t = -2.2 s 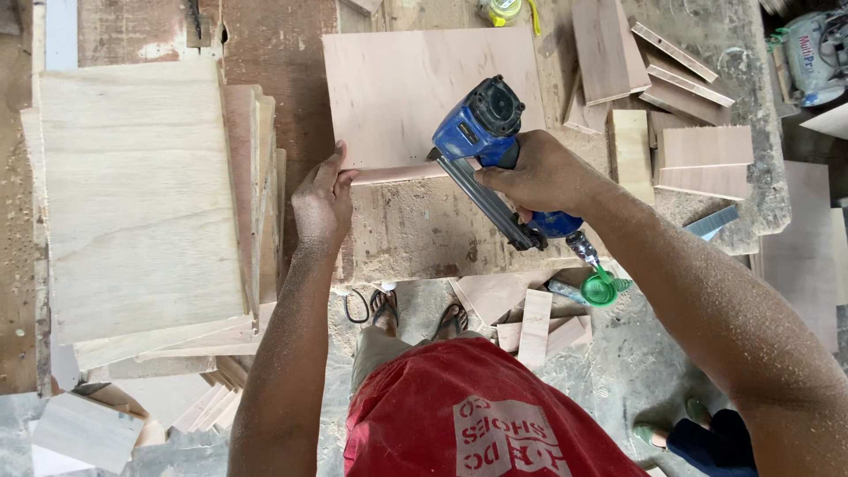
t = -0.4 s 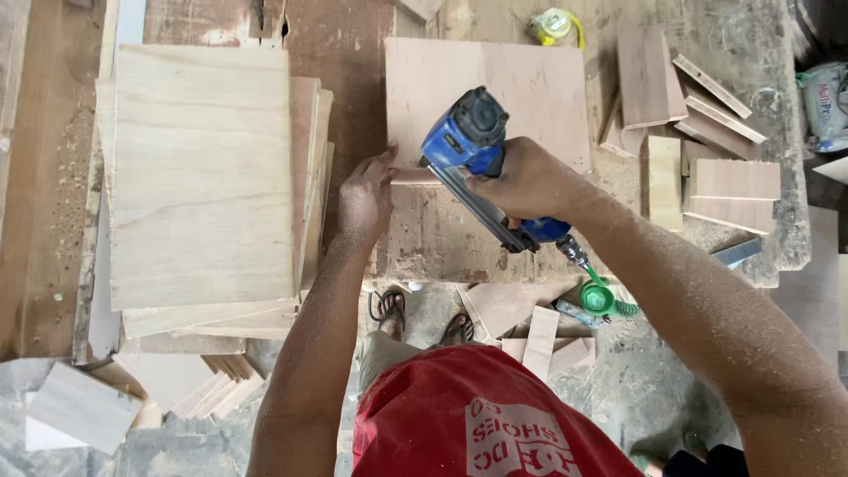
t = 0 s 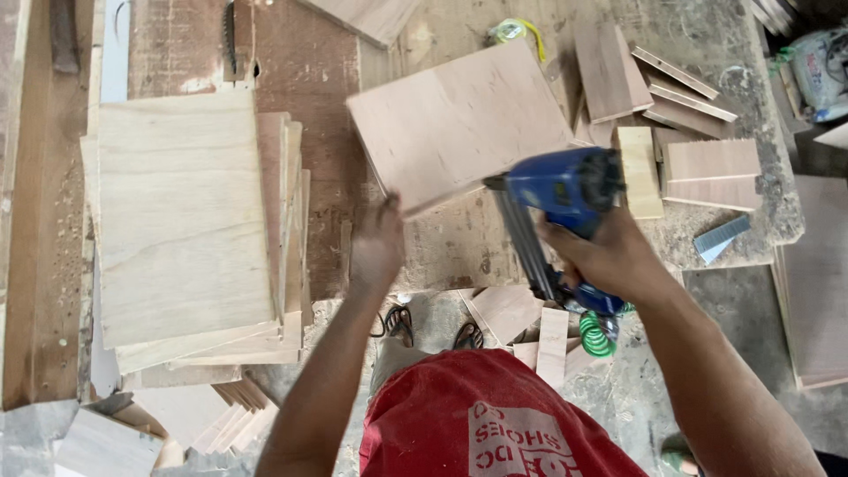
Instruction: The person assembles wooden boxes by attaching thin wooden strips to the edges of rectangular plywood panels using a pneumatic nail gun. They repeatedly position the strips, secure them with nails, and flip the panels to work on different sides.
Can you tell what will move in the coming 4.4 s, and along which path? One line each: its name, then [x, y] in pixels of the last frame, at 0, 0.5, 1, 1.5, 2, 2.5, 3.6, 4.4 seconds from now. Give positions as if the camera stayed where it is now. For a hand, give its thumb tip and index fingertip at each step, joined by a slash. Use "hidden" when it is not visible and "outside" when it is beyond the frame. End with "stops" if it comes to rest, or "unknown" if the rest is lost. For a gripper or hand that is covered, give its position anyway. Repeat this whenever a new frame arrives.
blue pneumatic nail gun: [563, 212] [710, 250] [708, 264] [674, 267] [625, 260] [525, 229] [485, 214] [548, 226]
narrow open plywood box: [461, 126] [490, 126] [495, 141] [488, 153] [482, 170] [462, 167] [473, 141] [484, 137]
left hand: [402, 222]/[401, 200] [453, 221]/[426, 188] [431, 215]/[435, 191] [432, 217]/[424, 187] [426, 221]/[423, 216] [423, 218]/[418, 204] stops
right hand: [533, 231]/[551, 267] [679, 259]/[675, 269] [675, 268]/[688, 307] [644, 276]/[646, 296] [603, 272]/[608, 288] [517, 247]/[534, 280] [479, 242]/[489, 248] [537, 248]/[550, 269]

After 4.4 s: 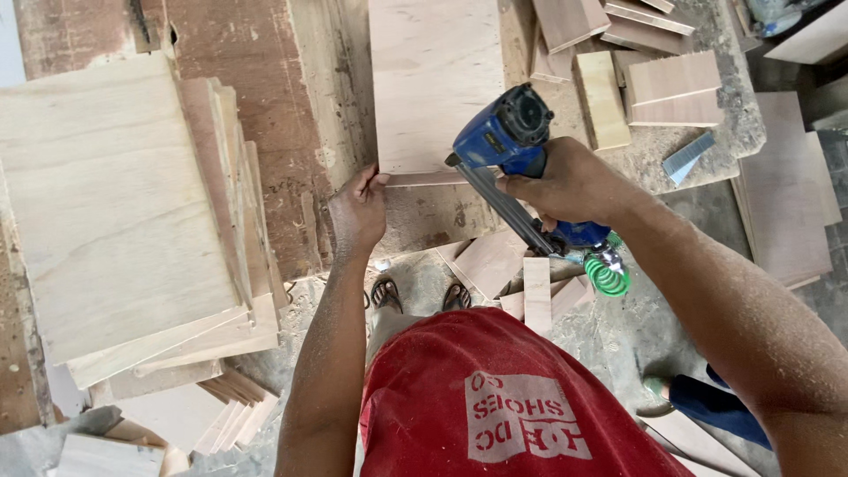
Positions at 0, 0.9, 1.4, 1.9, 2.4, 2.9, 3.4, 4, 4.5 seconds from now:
blue pneumatic nail gun: [517, 162] [519, 168] [580, 158] [563, 169] [569, 167] [585, 173] [621, 212] [671, 238] [651, 216]
narrow open plywood box: [437, 80] [433, 79] [427, 76] [427, 76] [425, 74] [425, 79] [434, 80] [429, 92] [434, 103]
left hand: [386, 179]/[384, 168] [383, 174]/[381, 165] [381, 178]/[377, 167] [382, 178]/[378, 166] [379, 180]/[374, 168] [376, 182]/[371, 171] [382, 171]/[378, 161] [423, 170]/[416, 191] [443, 226]/[330, 182]
right hand: [508, 188]/[525, 208] [512, 193]/[523, 205] [574, 180]/[584, 202] [560, 194]/[573, 211] [567, 193]/[577, 209] [583, 194]/[598, 216] [600, 217]/[621, 269] [658, 245]/[662, 268] [639, 227]/[649, 247]

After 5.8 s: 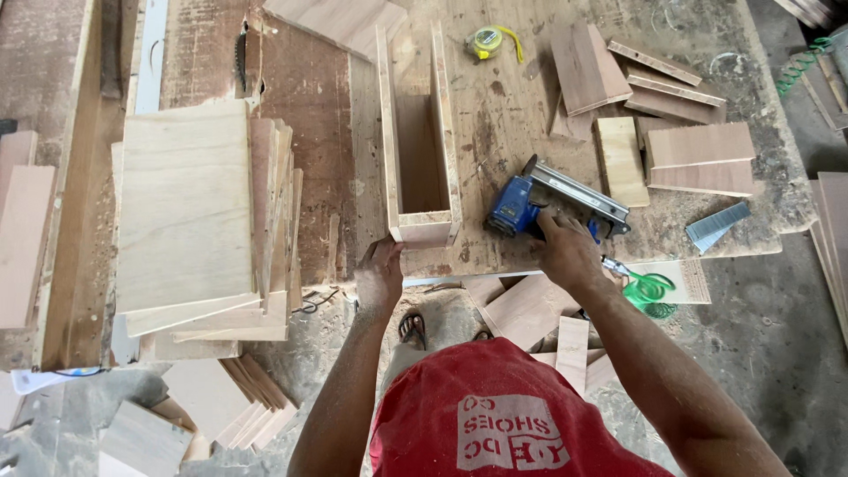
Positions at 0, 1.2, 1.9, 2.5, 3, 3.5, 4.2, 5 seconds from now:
narrow open plywood box: [419, 143] [419, 143] outside outside outside outside hidden hidden
pale plywood panel: [186, 205] [186, 205] [186, 205] [186, 205] [194, 209] [181, 212] [177, 217] [340, 223]
left hand: [403, 251]/[400, 245] [373, 224]/[392, 231] [349, 292]/[354, 287] [319, 289]/[304, 291] [267, 269]/[206, 261] [236, 289]/[180, 281] [108, 300]/[109, 312] outside
right hand: [537, 248]/[541, 234] [464, 183]/[471, 181] outside unknown

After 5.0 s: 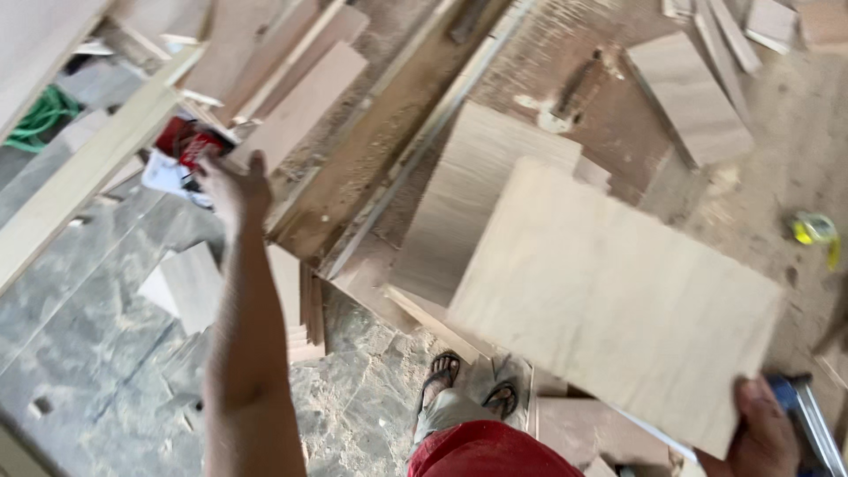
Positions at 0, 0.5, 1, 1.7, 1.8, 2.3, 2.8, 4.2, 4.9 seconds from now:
pale plywood panel: [616, 302] outside outside [746, 282] [717, 278] [672, 260] [665, 261] [682, 265] [674, 266]
pinkish wooden strip: [298, 109] [292, 108] [431, 196] [639, 328] [632, 324] [632, 312] [635, 314] [625, 308] [622, 302]
left hand: [260, 152]/[207, 147] [279, 163]/[255, 148] [365, 219]/[371, 225] [598, 316]/[607, 307] [590, 310]/[599, 299] [573, 307]/[575, 284] [581, 312]/[597, 292] [590, 271]/[604, 252] [586, 268]/[596, 250]
right hand: [743, 387]/[737, 363] outside outside outside outside/[847, 340] [794, 304]/[784, 302] [780, 305]/[766, 301] [757, 371]/[760, 351] [755, 366]/[764, 351]

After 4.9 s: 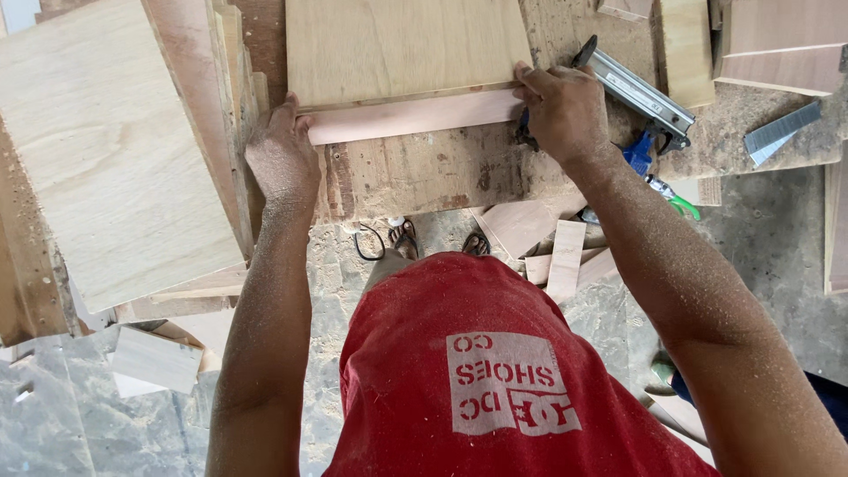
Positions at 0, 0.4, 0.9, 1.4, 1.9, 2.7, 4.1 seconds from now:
blue pneumatic nail gun: [620, 113] [620, 113] [620, 113] [620, 113] [620, 113] [620, 113] outside
pinkish wooden strip: [413, 115] [416, 116] [415, 117] [416, 117] [416, 117] [437, 115] [423, 114]
left hand: [307, 126]/[294, 102] [307, 123]/[296, 106] [303, 124]/[295, 107] [309, 121]/[296, 106] [305, 127]/[295, 105] [437, 115]/[422, 101] [414, 106]/[424, 86]
right hand: [522, 95]/[520, 72] [525, 93]/[518, 76] [528, 88]/[519, 77] [523, 84]/[520, 80] [522, 85]/[517, 79] [531, 94]/[514, 83] [606, 79]/[643, 96]

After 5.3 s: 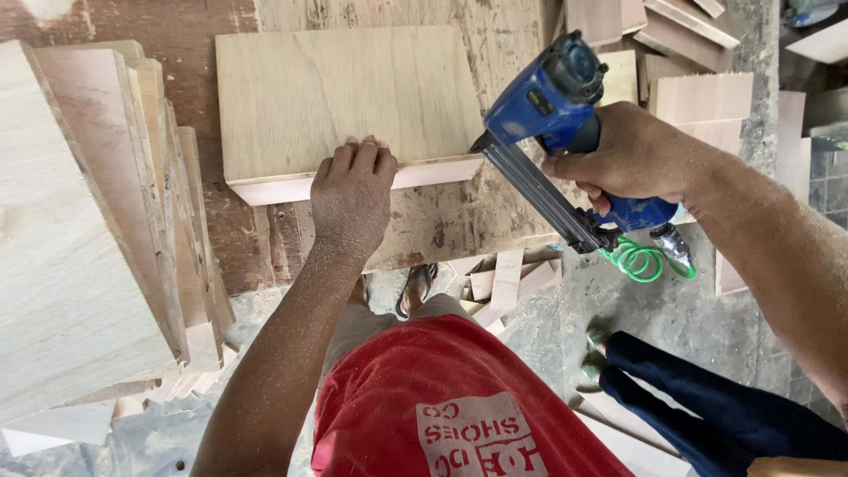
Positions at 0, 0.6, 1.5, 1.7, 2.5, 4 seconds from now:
blue pneumatic nail gun: [556, 133] [492, 135] [413, 138] [407, 141] [338, 138] [263, 148]
pale plywood panel: [347, 101] [346, 98] [320, 99] [310, 100] [279, 100] [284, 97]
pinkish wooden strip: [371, 179] [358, 179] [350, 181] [340, 183] [310, 187] [304, 190]
left hand: [377, 165]/[383, 152] [396, 165]/[386, 152] [266, 186]/[231, 165] [256, 185]/[229, 164] [230, 186]/[221, 161] [206, 202]/[197, 168]
right hand: [550, 175]/[578, 188] [496, 176]/[511, 189] [424, 179]/[430, 180] [419, 179]/[423, 181] [355, 176]/[368, 185] [291, 188]/[315, 205]

